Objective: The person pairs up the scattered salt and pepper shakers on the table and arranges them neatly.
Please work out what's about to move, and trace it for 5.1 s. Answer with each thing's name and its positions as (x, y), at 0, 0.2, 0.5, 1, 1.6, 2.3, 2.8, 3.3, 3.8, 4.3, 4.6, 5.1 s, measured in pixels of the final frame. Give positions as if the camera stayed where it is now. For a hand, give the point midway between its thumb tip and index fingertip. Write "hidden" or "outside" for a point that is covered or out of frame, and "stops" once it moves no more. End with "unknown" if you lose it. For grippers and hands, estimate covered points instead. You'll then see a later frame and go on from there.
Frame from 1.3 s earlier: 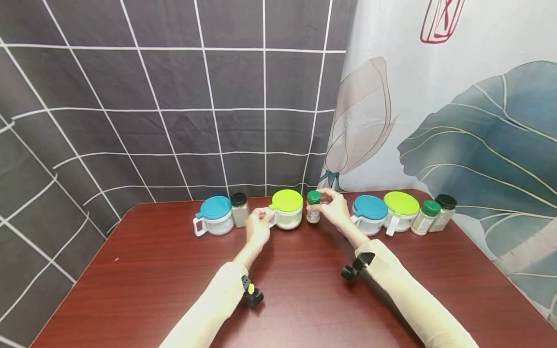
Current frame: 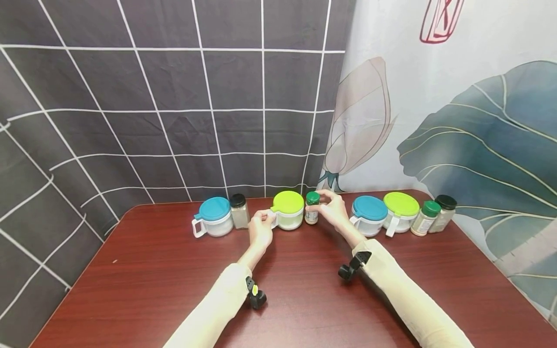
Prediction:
left hand: (275, 214) (275, 214) (275, 214) (275, 213) (275, 214) (275, 213) (274, 213) (273, 211) (269, 208) (272, 208) (278, 211) (296, 215)
right hand: (313, 201) (313, 201) (313, 202) (313, 202) (313, 202) (312, 202) (312, 202) (313, 201) (315, 200) (323, 200) (328, 199) (334, 200)

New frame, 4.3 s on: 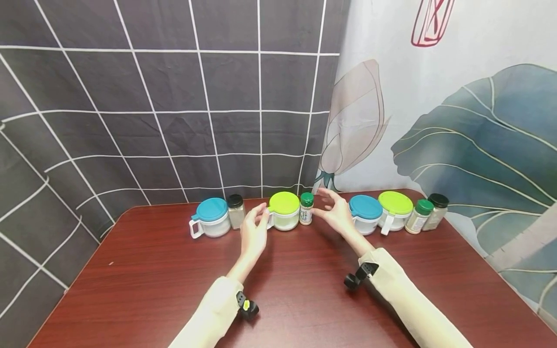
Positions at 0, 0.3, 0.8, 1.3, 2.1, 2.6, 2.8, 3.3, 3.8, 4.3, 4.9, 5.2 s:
left hand: (269, 208) (275, 210) (293, 214) (305, 216) (322, 217) (331, 218) (336, 218) (344, 221) (350, 217) (350, 213) (354, 215) (355, 216)
right hand: (319, 200) (324, 199) (330, 199) (340, 197) (357, 197) (369, 195) (376, 193) (390, 192) (400, 193) (410, 192) (425, 191) (433, 192)

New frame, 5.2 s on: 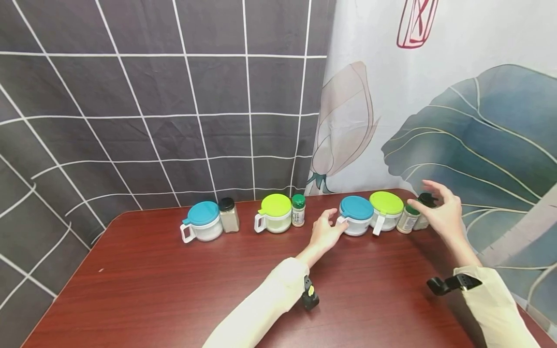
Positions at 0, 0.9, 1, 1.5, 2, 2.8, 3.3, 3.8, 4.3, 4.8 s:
right hand: (422, 191) (438, 194) (438, 194) (441, 197) (441, 199) (436, 202) (435, 203) (434, 204) (435, 205) (438, 208)

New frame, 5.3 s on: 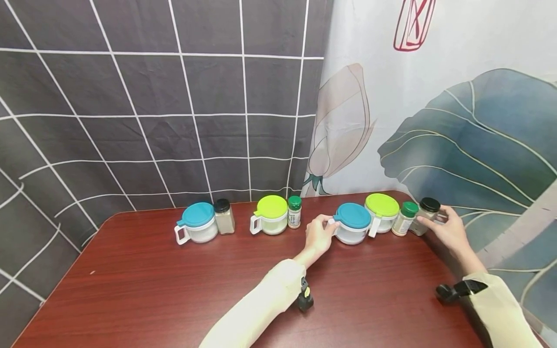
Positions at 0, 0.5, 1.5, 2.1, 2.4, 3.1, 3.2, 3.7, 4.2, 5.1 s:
white seasoning pot with blue lid: (352, 222) (351, 224) (350, 224) (348, 225) (346, 225) (336, 229) (336, 229) (332, 232) (324, 235) (310, 242)
glass spice shaker with black cap: (425, 216) (425, 216) (429, 215) (431, 213) (433, 212) (431, 211) (430, 211) (424, 216) (414, 218) (386, 226)
left hand: (341, 221) (340, 223) (338, 223) (333, 224) (331, 224) (323, 228) (322, 228) (317, 231) (310, 236) (296, 243)
right hand: (432, 214) (433, 214) (441, 210) (443, 206) (445, 205) (443, 202) (441, 203) (434, 207) (422, 210) (394, 219)

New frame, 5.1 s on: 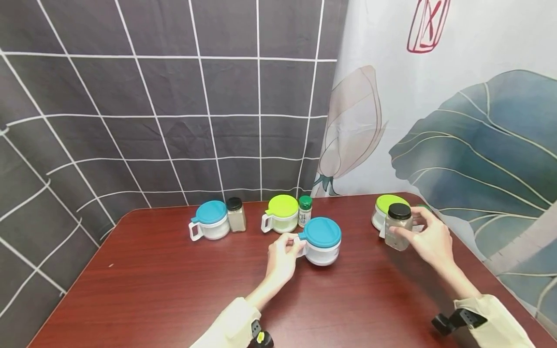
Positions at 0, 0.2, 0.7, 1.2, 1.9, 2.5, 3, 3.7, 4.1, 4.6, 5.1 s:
white seasoning pot with blue lid: (321, 241) (317, 241) (308, 244) (298, 246) (284, 246) (278, 247) (272, 243) (263, 243) (256, 246) (247, 246) (238, 248)
glass spice shaker with black cap: (398, 226) (392, 228) (377, 230) (364, 232) (350, 236) (335, 235) (323, 233) (306, 232) (300, 234) (292, 234) (282, 234)
left hand: (307, 241) (302, 242) (293, 245) (282, 247) (268, 249) (262, 249) (256, 246) (246, 247) (240, 249) (230, 251) (221, 252)
right hand: (405, 220) (401, 220) (383, 225) (370, 227) (353, 231) (338, 230) (325, 228) (309, 228) (302, 228) (294, 229) (284, 230)

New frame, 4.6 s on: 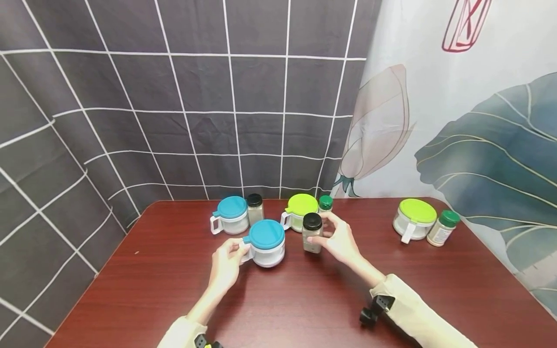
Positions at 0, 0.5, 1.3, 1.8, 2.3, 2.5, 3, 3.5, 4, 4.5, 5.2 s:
white seasoning pot with blue lid: (266, 243) (258, 244) (244, 243) (237, 241) (233, 240) stops
glass spice shaker with black cap: (312, 233) (301, 233) (286, 233) (277, 233) (270, 232) (268, 232) (263, 234) (262, 234) (262, 233) (260, 233) (257, 233)
left hand: (250, 246) (242, 247) (228, 248) (220, 247) (217, 245) stops
right hand: (314, 229) (304, 229) (288, 229) (279, 229) (272, 228) (269, 228) (265, 231) (264, 230) stops

